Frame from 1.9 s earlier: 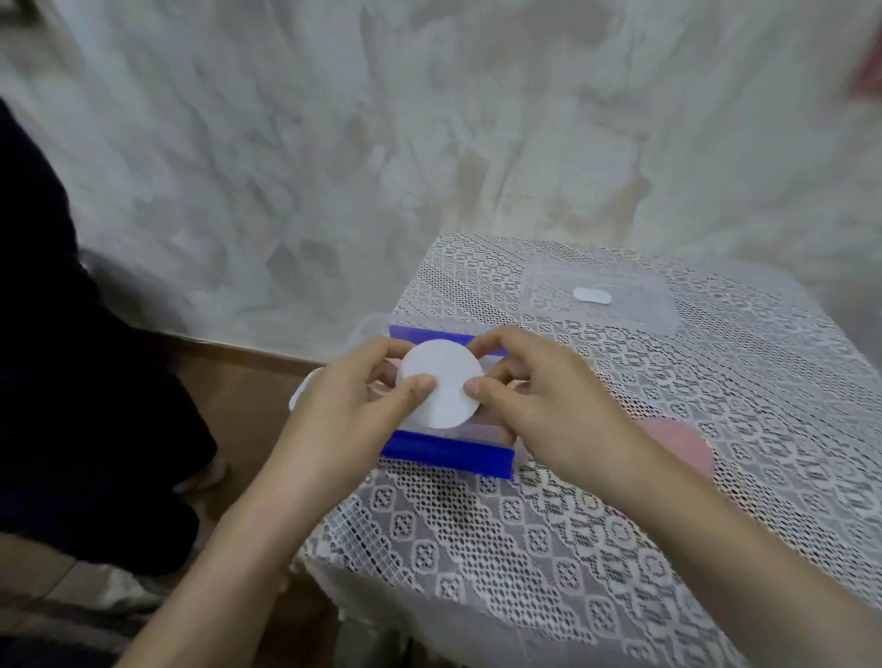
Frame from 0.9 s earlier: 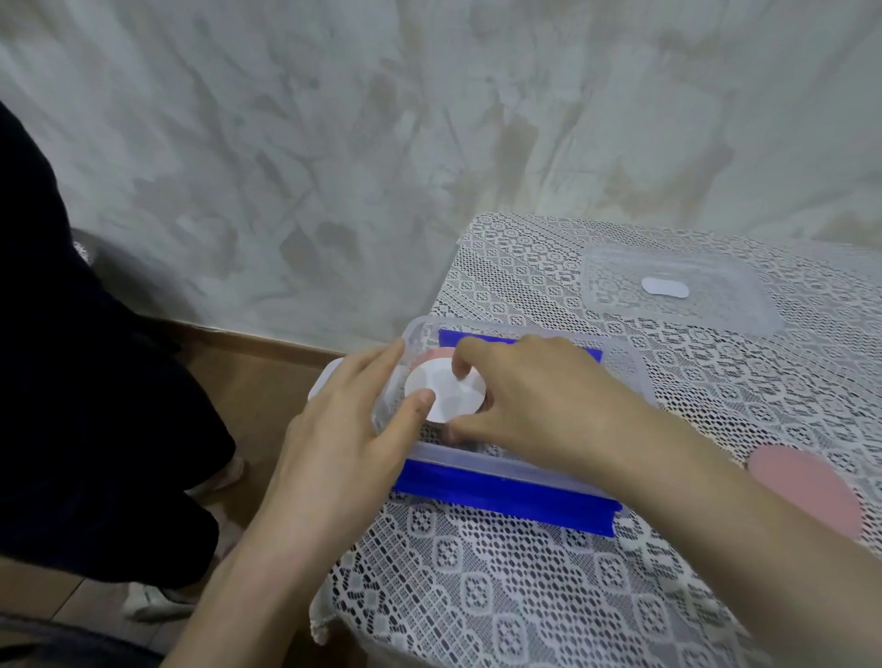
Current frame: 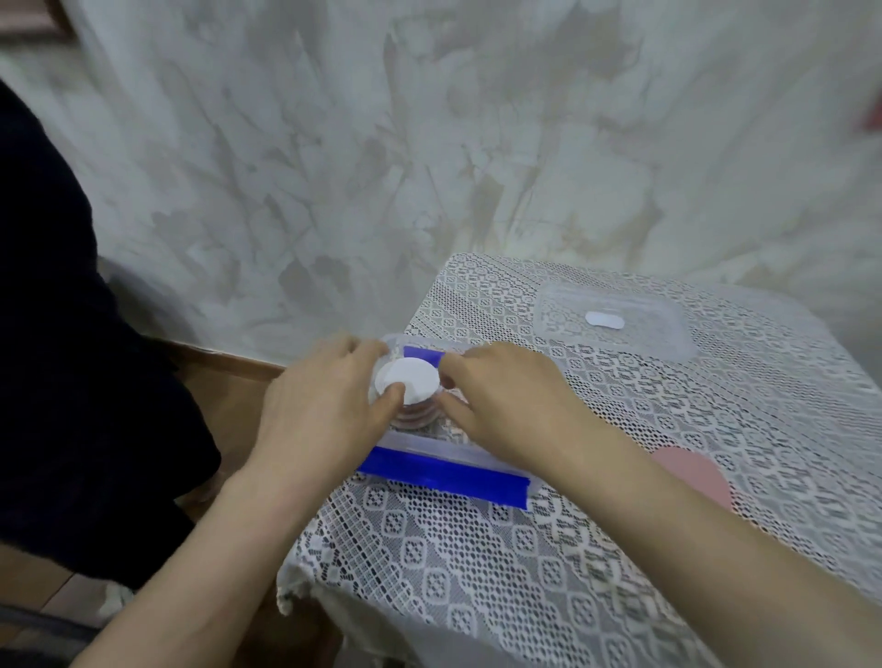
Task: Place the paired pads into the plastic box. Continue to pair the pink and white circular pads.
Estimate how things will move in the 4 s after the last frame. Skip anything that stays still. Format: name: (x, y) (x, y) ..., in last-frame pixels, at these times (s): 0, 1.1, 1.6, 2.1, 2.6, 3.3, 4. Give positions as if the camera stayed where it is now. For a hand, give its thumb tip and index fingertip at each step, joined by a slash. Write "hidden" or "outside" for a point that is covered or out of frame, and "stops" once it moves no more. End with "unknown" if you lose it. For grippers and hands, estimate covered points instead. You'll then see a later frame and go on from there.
pink round pad: (695, 475) (693, 480) (694, 473) (685, 517) (678, 500) (702, 496) (685, 500)
pink round pad: hidden hidden hidden (696, 471) (731, 446) hidden hidden
left hand: (403, 379)/(387, 348) (712, 479)/(685, 444) (720, 485)/(692, 425) (682, 484)/(667, 500) (681, 472)/(666, 491) (695, 484)/(707, 476) (681, 496)/(686, 501)
right hand: (436, 385)/(448, 375) (720, 477)/(712, 468) (704, 456)/(725, 466) (708, 470)/(694, 454) (736, 436)/(749, 450) (724, 498)/(728, 509) (706, 513)/(712, 529)

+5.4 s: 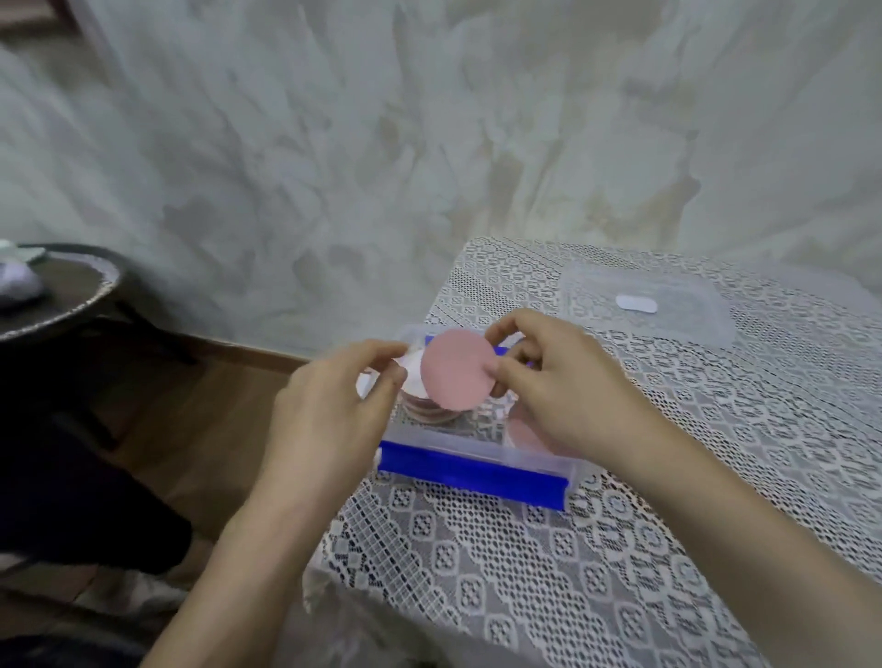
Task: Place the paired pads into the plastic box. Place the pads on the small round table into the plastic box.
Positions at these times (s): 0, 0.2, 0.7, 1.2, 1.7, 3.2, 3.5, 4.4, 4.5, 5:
pink round pad: (459, 369) (437, 376) (432, 373) (597, 389) stops
pink and white pad pair: outside outside outside outside outside outside outside outside outside (746, 590)
clear plastic box with blue latches: (482, 420) (482, 420) (482, 420) (488, 412) (682, 440) (720, 458) stops
left hand: (397, 365)/(402, 342) (396, 368)/(396, 340) (389, 372)/(384, 334) (400, 370)/(394, 330) (601, 376)/(565, 338) outside outside outside outside (708, 576)/(731, 547)
right hand: (482, 358)/(481, 349) (454, 357)/(447, 344) (438, 394)/(441, 368) (582, 394)/(593, 348) (807, 433)/(795, 373) outside outside outside outside (787, 592)/(783, 597)

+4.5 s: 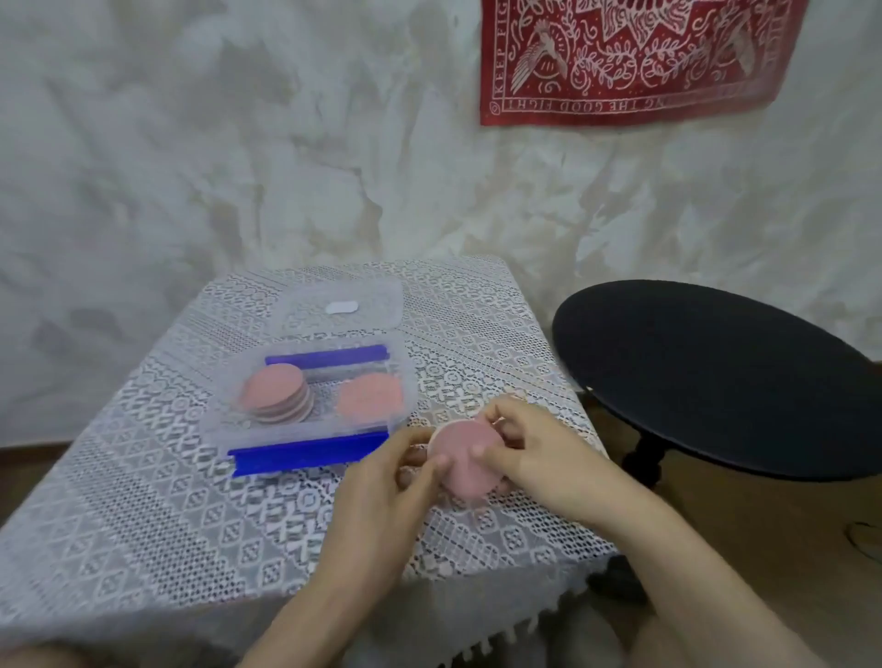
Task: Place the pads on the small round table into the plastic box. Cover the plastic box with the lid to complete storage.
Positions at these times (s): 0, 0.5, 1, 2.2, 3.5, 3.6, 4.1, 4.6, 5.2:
pink and white pad pair: (466, 457) (273, 497) (272, 486) (239, 380) (259, 395) stops
left hand: (447, 455)/(448, 435) (276, 492)/(292, 466) (274, 485)/(289, 458) (230, 381)/(228, 346) (225, 406)/(229, 370) (228, 408)/(232, 370) (248, 348)/(248, 328) (296, 301)/(287, 282) (306, 305)/(276, 261)
right hand: (477, 449)/(476, 444) (313, 482)/(311, 486) (314, 479)/(308, 486) (244, 417)/(269, 378) (417, 402)/(414, 363) (415, 404)/(414, 363) (374, 331)/(390, 320) (371, 297)/(383, 286) (392, 296)/(401, 280)

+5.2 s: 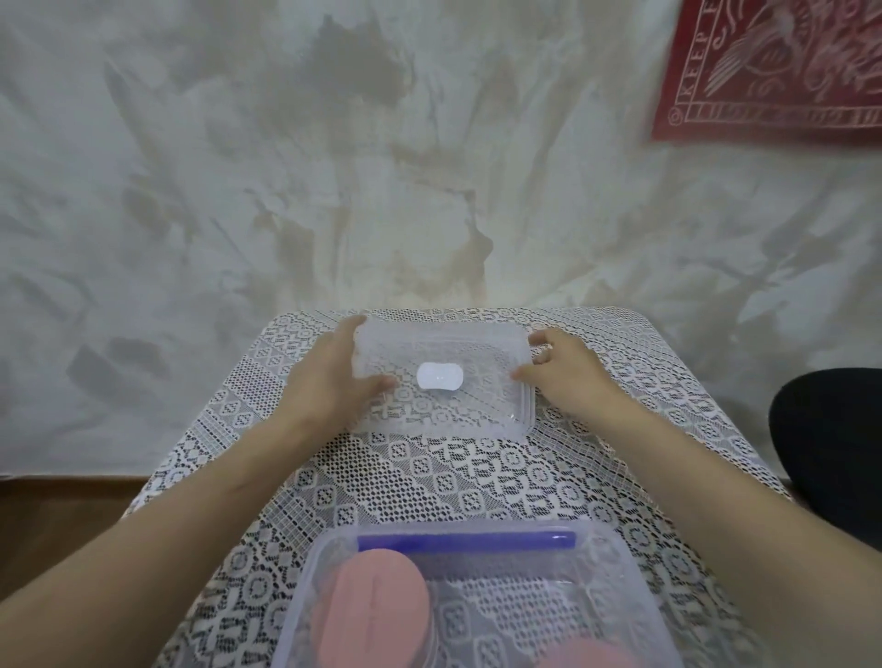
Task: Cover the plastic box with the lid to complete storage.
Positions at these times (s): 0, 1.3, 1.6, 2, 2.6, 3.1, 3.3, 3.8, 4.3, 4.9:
clear plastic box with blue latches: (471, 609) (471, 609) (471, 609) (471, 609) (480, 643) (455, 558) (455, 556) (456, 559) (449, 568) (458, 560)
clear plastic lid with label: (441, 377) (469, 630) (469, 652) (475, 650) (475, 647) (457, 563) (458, 558) (455, 564) stops
left hand: (399, 379)/(361, 313) (303, 618)/(298, 536) (305, 645)/(298, 561) (317, 644)/(309, 570) (317, 651)/(312, 586) (337, 553)/(350, 525) (329, 549)/(345, 506) (326, 566)/(341, 521) (332, 545)/(331, 478) (324, 539)/(328, 536)
right hand: (513, 370)/(521, 345) (622, 625)/(622, 532) (631, 650)/(624, 553) (632, 633)/(630, 568) (622, 628)/(625, 559) (595, 532)/(588, 484) (593, 531)/(581, 491) (588, 536)/(577, 488) (596, 520)/(587, 509) (597, 553)/(591, 577)

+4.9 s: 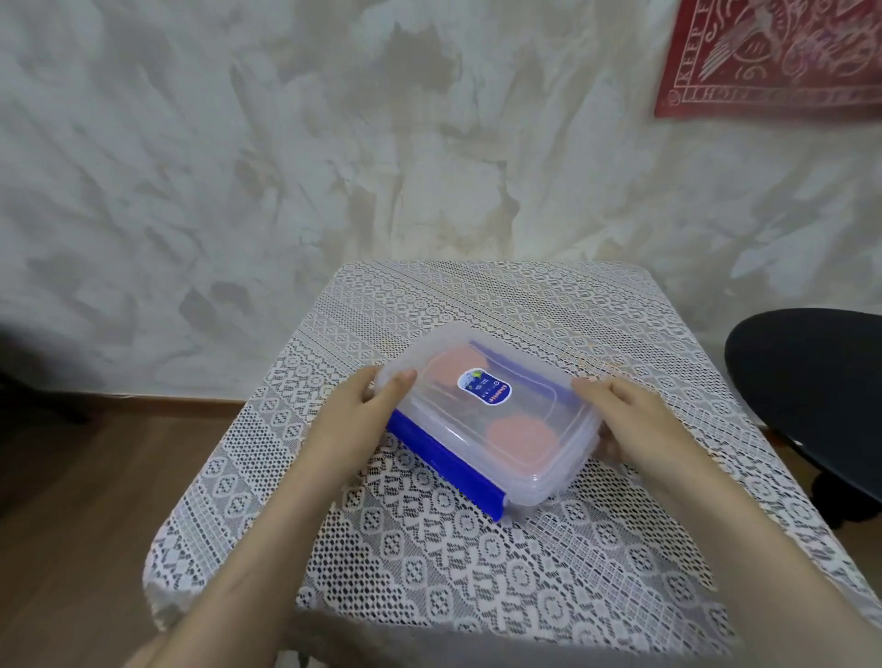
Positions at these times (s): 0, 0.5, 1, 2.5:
left hand: (409, 363)/(406, 374) (426, 379)/(402, 380) (443, 382)/(436, 354) (409, 390)/(398, 367)
right hand: (571, 385)/(569, 408) (546, 406)/(544, 446) (523, 406)/(533, 359) (573, 387)/(579, 342)

